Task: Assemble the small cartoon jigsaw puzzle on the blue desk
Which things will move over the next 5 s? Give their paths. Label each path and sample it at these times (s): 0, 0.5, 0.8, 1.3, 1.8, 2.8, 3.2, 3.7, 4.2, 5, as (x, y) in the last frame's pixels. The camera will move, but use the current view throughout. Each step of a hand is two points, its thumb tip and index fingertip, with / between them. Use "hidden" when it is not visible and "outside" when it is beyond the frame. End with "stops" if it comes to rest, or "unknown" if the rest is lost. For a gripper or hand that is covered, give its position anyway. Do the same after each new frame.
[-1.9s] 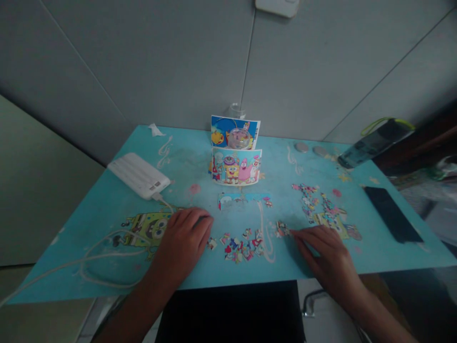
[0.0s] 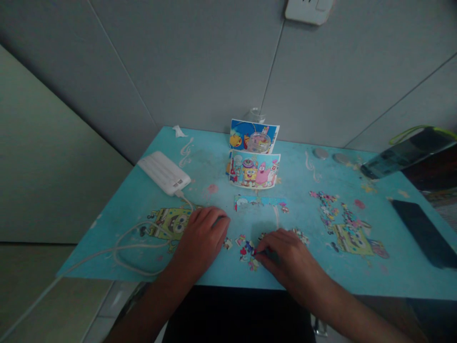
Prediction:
light blue puzzle piece with red stripe: (253, 253) (234, 213) (237, 211) stops
left hand: (226, 226)/(231, 224) (227, 225)/(232, 220) stops
right hand: (259, 255)/(259, 256) (241, 213)/(235, 215) (244, 212)/(239, 213) (244, 221)/(239, 219) (245, 222)/(239, 219) (246, 221)/(240, 216) (245, 223)/(238, 215) (245, 224)/(238, 218) (255, 219)/(244, 208) (281, 203)/(271, 196)

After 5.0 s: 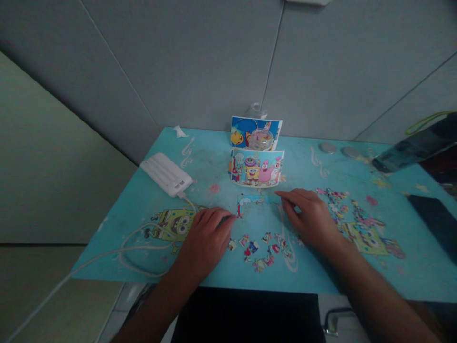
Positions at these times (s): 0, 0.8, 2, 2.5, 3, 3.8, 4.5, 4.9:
red and white puzzle piece: (276, 249) (276, 248) (276, 246) (277, 246) (274, 241) (239, 222) stops
right hand: (286, 202)/(275, 194) (277, 253)/(275, 250) (281, 250)/(275, 249) (286, 249)/(279, 246) (286, 247)/(275, 246) (252, 227)/(246, 225) (245, 233)/(242, 226) (242, 231)/(242, 225)

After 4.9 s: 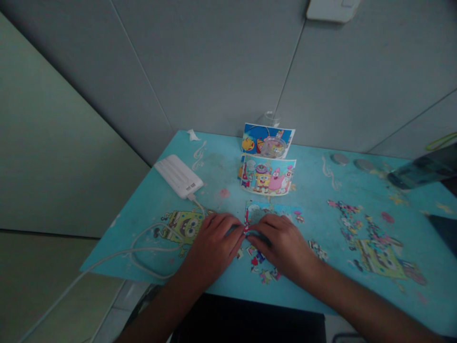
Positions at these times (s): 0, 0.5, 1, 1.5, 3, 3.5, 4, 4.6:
dark blue puzzle piece: (254, 261) (254, 261) (254, 261) (259, 256) (249, 236) stops
right hand: (250, 239)/(249, 232) (252, 234)/(251, 229) (250, 236)/(249, 229) (265, 254)/(259, 251) (258, 241)/(249, 238) (255, 244)/(255, 246) (258, 247)/(256, 248) (259, 247)/(253, 245)

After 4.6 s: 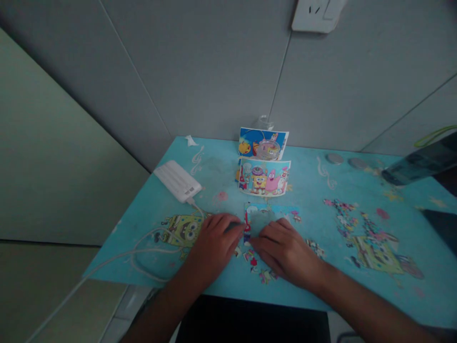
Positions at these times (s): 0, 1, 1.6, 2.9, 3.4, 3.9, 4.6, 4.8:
puzzle piece with red patch: (253, 262) (253, 262) (253, 262) (254, 246) (251, 238) stops
left hand: (240, 235)/(249, 228) (239, 237)/(244, 235) (236, 239)/(247, 231) (236, 243)/(247, 239) stops
right hand: (257, 248)/(252, 246) (286, 216)/(279, 211) (293, 210)/(285, 206) (255, 258)/(259, 250) (254, 248)/(251, 240) (257, 245)/(256, 245) stops

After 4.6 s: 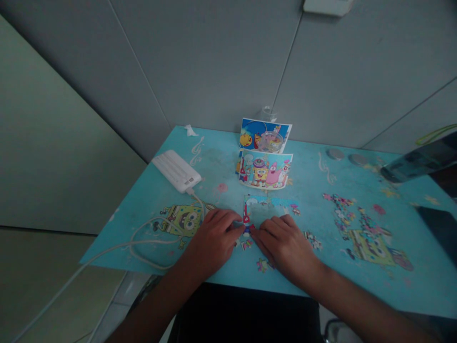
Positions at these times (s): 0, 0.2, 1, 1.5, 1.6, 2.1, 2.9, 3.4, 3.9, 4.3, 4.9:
white and pink puzzle piece: hidden hidden hidden hidden hidden hidden hidden (318, 244) (318, 244) (315, 243) (298, 214)
right hand: (256, 236)/(255, 237) (256, 237)/(253, 236) (258, 237)/(254, 237) (260, 241)/(253, 238) (260, 242)/(251, 238) (258, 245)/(248, 237) (301, 246)/(291, 238) (330, 237)/(322, 230) (325, 253)/(321, 243) (319, 249)/(317, 245) (304, 220)/(294, 218)

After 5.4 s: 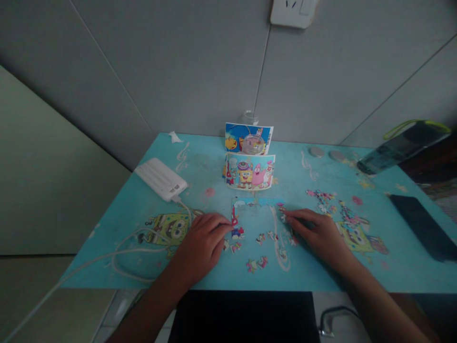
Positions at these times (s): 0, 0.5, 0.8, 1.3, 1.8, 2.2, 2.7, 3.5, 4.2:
white and pink puzzle piece: (283, 217) (298, 231) (307, 236) hidden hidden hidden hidden hidden hidden
pale multicolored puzzle piece: (261, 237) (261, 237) (261, 237) (261, 237) (261, 237) (261, 237) (261, 237) (258, 235) (248, 233)
left hand: (222, 235)/(237, 230) (222, 235)/(237, 229) (222, 235)/(236, 229) (222, 234)/(236, 228) (223, 235)/(236, 229) (222, 235)/(236, 229) (223, 235)/(237, 229) (224, 235)/(237, 229) (232, 246)/(246, 235)
right hand: (291, 220)/(283, 213) (307, 233)/(302, 229) (314, 239)/(310, 237) (311, 238)/(307, 238) (286, 257)/(284, 251) (286, 256)/(277, 243) (282, 257)/(271, 244) (262, 241)/(262, 237) (250, 238)/(251, 235)

